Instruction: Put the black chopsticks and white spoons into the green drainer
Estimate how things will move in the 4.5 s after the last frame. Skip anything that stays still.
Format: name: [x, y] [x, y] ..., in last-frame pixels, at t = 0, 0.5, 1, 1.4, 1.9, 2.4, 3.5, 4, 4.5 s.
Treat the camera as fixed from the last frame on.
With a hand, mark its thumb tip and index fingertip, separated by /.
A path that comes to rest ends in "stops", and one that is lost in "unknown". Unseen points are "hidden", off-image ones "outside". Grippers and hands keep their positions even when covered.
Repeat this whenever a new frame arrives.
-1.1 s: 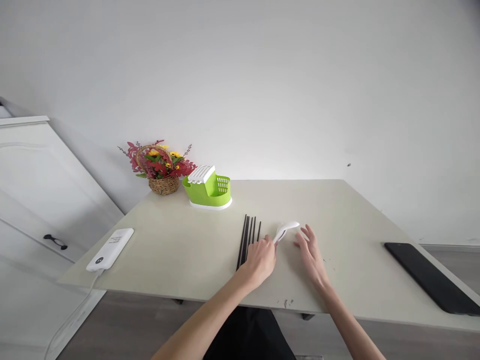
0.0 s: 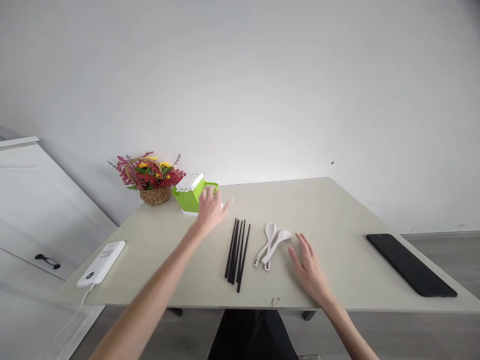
green plastic drainer: [192, 196] [208, 196] [255, 196] stops
pair of black chopsticks: [231, 249] [231, 249] [231, 249] [231, 249] [231, 249] [227, 245] [230, 241] [232, 239] [225, 247]
left hand: [231, 201]/[222, 195] [205, 186]/[200, 181] [266, 188]/[258, 178] [234, 198]/[233, 195] [233, 254]/[224, 262] [225, 253]/[222, 256] [230, 250]/[224, 259] [232, 248]/[225, 258] [224, 255]/[221, 260]
right hand: [291, 249]/[295, 234] [292, 248]/[295, 235] [292, 248]/[295, 235] [293, 249]/[295, 239] [292, 252]/[294, 243] [294, 253]/[298, 246] [298, 250]/[295, 249] [296, 252]/[292, 255] [298, 256]/[294, 258]

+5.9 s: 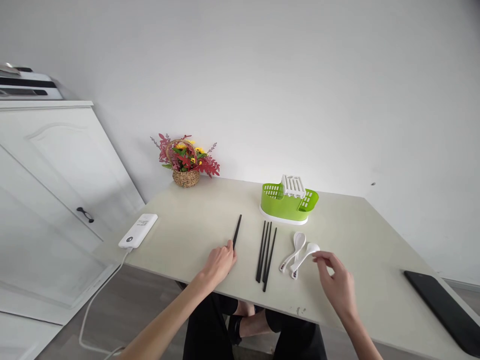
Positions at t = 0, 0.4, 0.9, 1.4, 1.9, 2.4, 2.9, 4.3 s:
pair of black chopsticks: [235, 240] [235, 242] [234, 241] [233, 225] [237, 234] [236, 235] [274, 163] [278, 180]
left hand: [232, 252]/[231, 242] [230, 254]/[230, 252] [232, 255]/[231, 256] [231, 249]/[234, 251] [235, 252]/[235, 255] [235, 251]/[235, 253] [230, 233]/[224, 223] [229, 227]/[230, 218]
right hand: [317, 259]/[311, 257] [236, 232]/[238, 235] [230, 222]/[233, 233] [227, 218]/[231, 226] [230, 235]/[234, 243] [233, 222]/[239, 228] [281, 145]/[289, 156] [278, 216]/[281, 223]

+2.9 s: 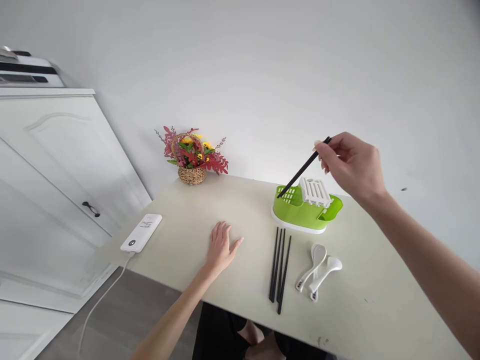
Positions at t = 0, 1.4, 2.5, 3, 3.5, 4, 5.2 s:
pair of black chopsticks: [304, 168] [295, 182] stops
pair of black chopsticks: [283, 272] [283, 272] [287, 270] [289, 269] [268, 254] [264, 254] [294, 160]
left hand: [239, 240]/[234, 228] [238, 232]/[239, 221] [236, 246]/[238, 234] [237, 246]/[237, 234] [265, 228]/[272, 220] [266, 232]/[270, 228] [285, 141]/[277, 143]
right hand: [316, 145]/[324, 159] [298, 227]/[301, 234] unknown

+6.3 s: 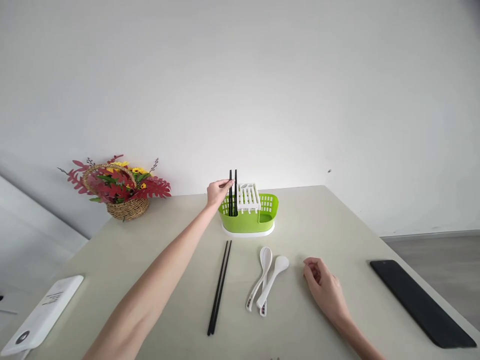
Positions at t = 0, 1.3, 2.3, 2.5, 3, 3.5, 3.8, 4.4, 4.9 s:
pair of black chopsticks: [221, 287] [222, 291] [210, 258] [199, 268] [217, 291] [224, 303] [221, 304] [199, 186] [227, 190]
left hand: [235, 181]/[232, 182] [223, 270]/[220, 271] [203, 271]/[206, 275] [199, 271]/[204, 274] [214, 297]/[223, 298] [218, 303]/[228, 302] [210, 296]/[218, 300] [201, 186]/[201, 185] [232, 190]/[228, 192]
right hand: [306, 268]/[305, 268] [309, 273]/[310, 271] [310, 274]/[310, 271] [284, 287]/[282, 283] [231, 333]/[223, 340] unknown

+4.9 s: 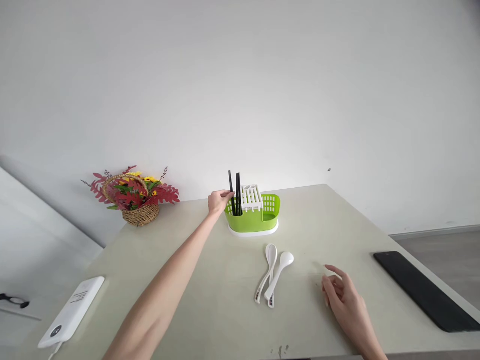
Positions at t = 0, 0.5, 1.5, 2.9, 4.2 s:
white soup spoon: [277, 274] [277, 274] [277, 274] [296, 258] [272, 291]
left hand: [237, 191]/[233, 193] [237, 193]/[233, 196] [207, 205]/[214, 209] [288, 270]/[285, 267] [264, 293]/[267, 321]
right hand: [324, 277]/[325, 270] [323, 276]/[323, 271] [321, 278]/[321, 275] [318, 277]/[314, 278] [260, 295]/[262, 294]

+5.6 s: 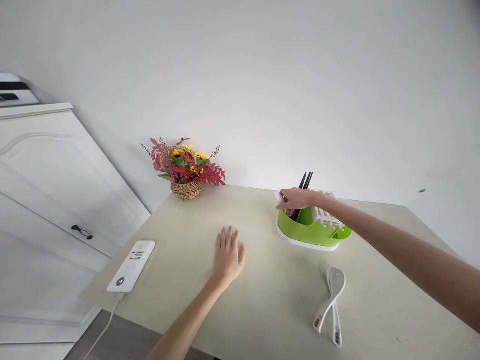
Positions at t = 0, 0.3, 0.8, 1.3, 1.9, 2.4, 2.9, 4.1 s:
two stacked white soup spoons: [333, 299] [333, 299] [333, 299] [333, 299] [325, 289] [323, 288] hidden [305, 277]
left hand: [242, 246]/[239, 232] [242, 246]/[239, 232] [240, 245]/[238, 232] [238, 249]/[237, 235] [238, 258]/[238, 243] [238, 259]/[238, 245] [239, 261]/[238, 246] [240, 263]/[241, 248]
right hand: [279, 208]/[285, 205] [278, 209]/[283, 205] [287, 204]/[288, 195] [338, 262]/[318, 258] [352, 287]/[326, 276] [358, 285]/[332, 277] unknown

